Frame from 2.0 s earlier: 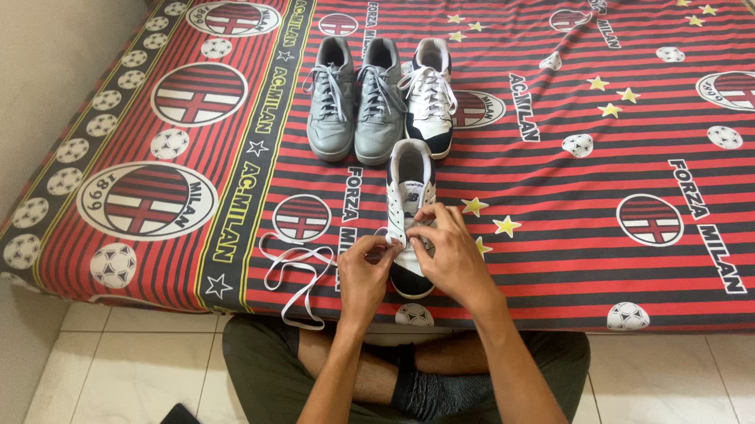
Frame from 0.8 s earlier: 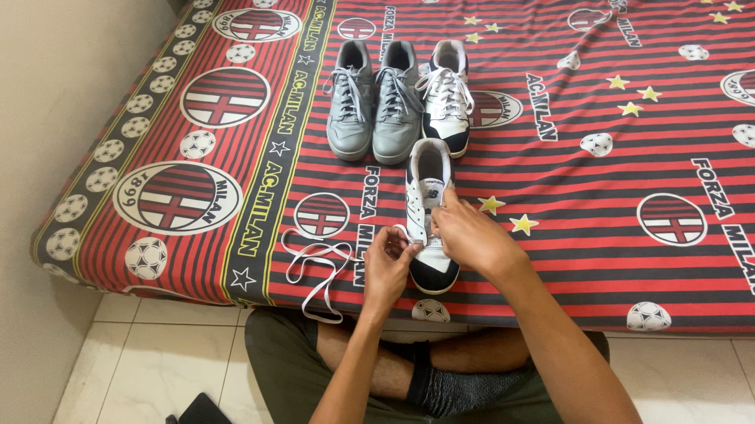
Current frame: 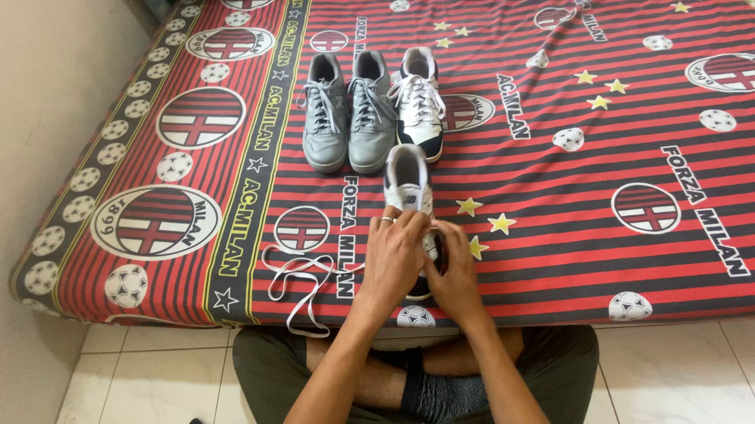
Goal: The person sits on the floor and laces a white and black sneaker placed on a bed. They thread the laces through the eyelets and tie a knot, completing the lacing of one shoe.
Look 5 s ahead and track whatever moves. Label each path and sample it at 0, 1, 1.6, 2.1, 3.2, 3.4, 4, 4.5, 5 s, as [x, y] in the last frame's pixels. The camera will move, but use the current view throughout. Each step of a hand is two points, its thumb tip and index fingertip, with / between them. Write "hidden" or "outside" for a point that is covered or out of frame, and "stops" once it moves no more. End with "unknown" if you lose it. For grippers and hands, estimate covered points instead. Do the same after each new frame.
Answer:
left hand: [420, 234]/[426, 225] [414, 239]/[416, 229] [415, 237]/[419, 235] [414, 240]/[418, 235] [408, 234]/[413, 212] [413, 240]/[414, 213] [406, 238]/[413, 210] stops
right hand: [422, 251]/[432, 220] [423, 244]/[432, 229] [427, 246]/[432, 230] [425, 248]/[431, 234] [423, 249]/[430, 236] [422, 252]/[430, 240] [425, 245]/[427, 243] [432, 246]/[435, 238] [466, 228]/[460, 225]

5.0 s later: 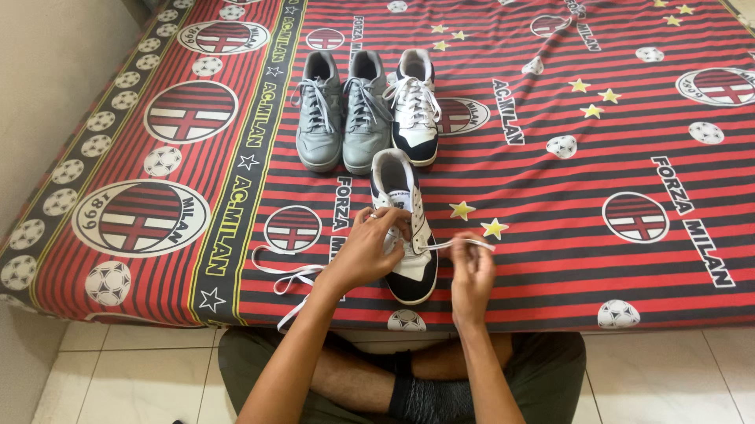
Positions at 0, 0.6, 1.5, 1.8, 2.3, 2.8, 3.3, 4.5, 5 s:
white shoelace: [301, 273] [447, 240] [453, 255] [467, 245] [451, 264] [444, 264] [439, 272] [455, 289] [461, 133]
white and black sneaker: [403, 225] [399, 225] [398, 230] [403, 231] [401, 231] [399, 230] [398, 233] [411, 265] [411, 265]
left hand: [400, 247]/[410, 220] [400, 248]/[409, 219] [398, 249]/[409, 222] [398, 250]/[411, 222] [398, 251]/[408, 221] [399, 250]/[409, 219] [398, 250]/[406, 224] [327, 253]/[319, 238] [417, 47]/[412, 29]
right hand: [461, 235]/[456, 232] [419, 253]/[424, 242] [419, 255]/[424, 252] [461, 238]/[460, 236] [414, 264]/[423, 249] [416, 261]/[422, 249] [408, 264]/[420, 249] [519, 272]/[496, 226] outside/[469, 21]

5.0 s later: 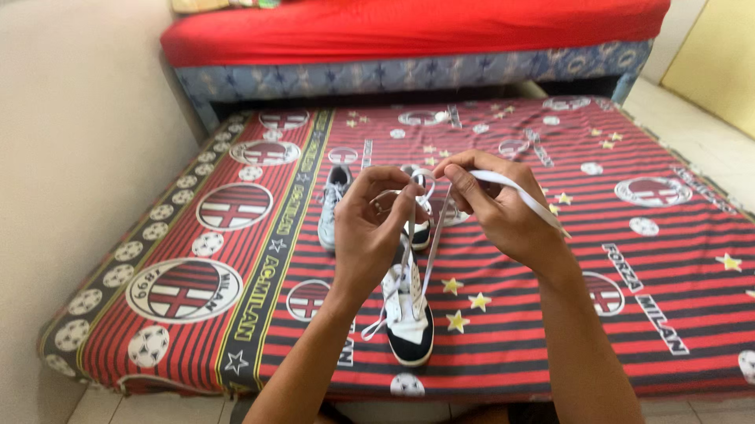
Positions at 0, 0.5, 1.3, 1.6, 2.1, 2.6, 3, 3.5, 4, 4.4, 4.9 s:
white shoelace: [436, 230] [449, 187] [447, 156] [441, 147] [458, 156] [442, 185] [439, 205] [434, 182] [443, 176] [445, 169] [432, 181]
left hand: [412, 189]/[409, 181] [420, 106]/[425, 93] [454, 44]/[470, 15] [447, 38]/[452, 18] [438, 21]/[448, 25] [454, 85]/[468, 91] [452, 65]/[473, 80] outside/[454, 34] outside/[474, 27] outside/[456, 35] outside/[457, 31]
right hand: [449, 170]/[438, 177] [456, 96]/[444, 144] [453, 60]/[458, 86] [445, 69]/[439, 76] [479, 25]/[472, 16] [491, 97]/[459, 82] [397, 325]/[405, 306] [401, 329]/[407, 310] stops

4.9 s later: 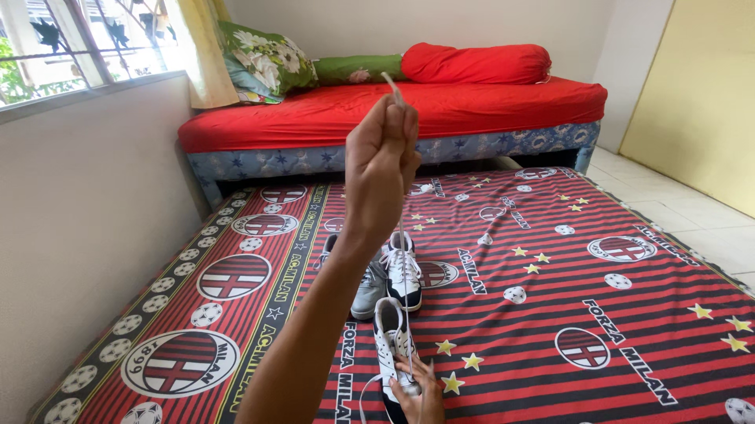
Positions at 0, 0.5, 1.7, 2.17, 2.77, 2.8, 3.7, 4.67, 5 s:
white shoelace: [402, 241] [418, 266] [385, 273] [386, 224] [393, 208] [394, 208] [385, 290] [402, 228] [402, 209]
left hand: [401, 106]/[414, 134] [423, 153]/[429, 165] [383, 179]/[393, 186] [379, 119]/[390, 108] [388, 100]/[404, 89] [388, 100]/[405, 90] [411, 179]/[424, 164] [407, 107]/[422, 104] [402, 79]/[419, 78]
right hand: [391, 380]/[397, 364] [411, 387]/[427, 384] [397, 328]/[377, 341] [385, 358]/[388, 355] [391, 371]/[404, 352] [392, 371]/[406, 350] [441, 179]/[436, 168] [377, 370]/[389, 344] [384, 361]/[399, 334]

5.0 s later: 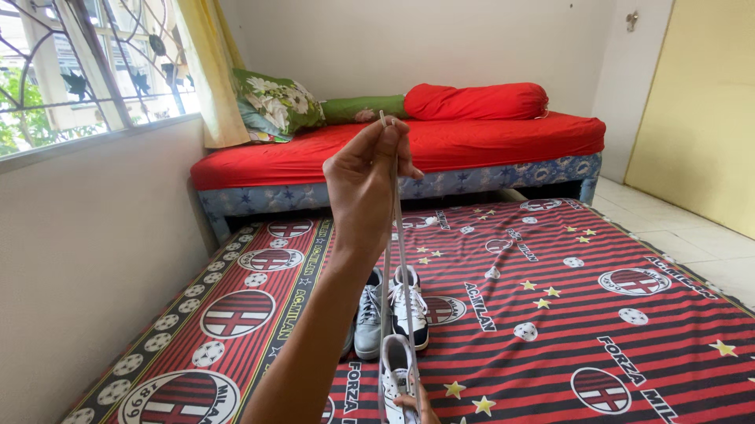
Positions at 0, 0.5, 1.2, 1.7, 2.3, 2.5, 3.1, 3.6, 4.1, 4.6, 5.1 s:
white shoelace: [399, 247] [404, 236] [392, 276] [367, 359] outside outside outside [438, 422] [433, 399] outside outside
white and black sneaker: [400, 384] [402, 379] [401, 378] [401, 401] stops
left hand: [395, 124]/[411, 122] [399, 103]/[423, 98] [394, 142]/[417, 148] [353, 223]/[364, 232] [316, 298]/[299, 281] [366, 399]/[366, 381] [427, 422]/[419, 420] outside/[420, 418] outside outside outside
right hand: [388, 401]/[403, 370] [391, 401]/[401, 375] [398, 384]/[397, 379] [398, 376]/[389, 362] [416, 363]/[403, 360] [418, 376]/[404, 366] [418, 386]/[406, 355] [435, 354]/[423, 326] [492, 306]/[468, 302] [429, 352]/[418, 372] [429, 376]/[433, 358]

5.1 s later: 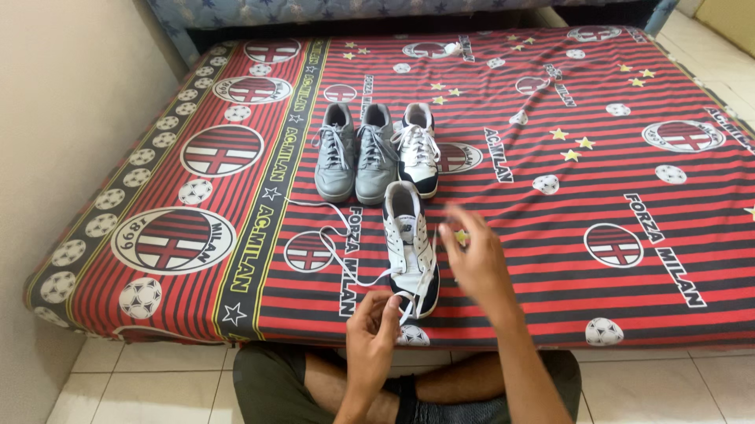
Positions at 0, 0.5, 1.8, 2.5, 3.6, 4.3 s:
white shoelace: [409, 300] [417, 294] [415, 294] [406, 260] [396, 266] [391, 272]
left hand: [397, 300]/[402, 301] [413, 312]/[419, 318] [368, 291]/[358, 280] [404, 260]/[394, 259] [398, 263]/[390, 259] [380, 261]/[383, 263]
right hand: [444, 225]/[450, 207] [421, 295]/[410, 291] [436, 227]/[425, 218] [413, 251]/[409, 247] [403, 261]/[401, 257] [403, 265]/[403, 259]

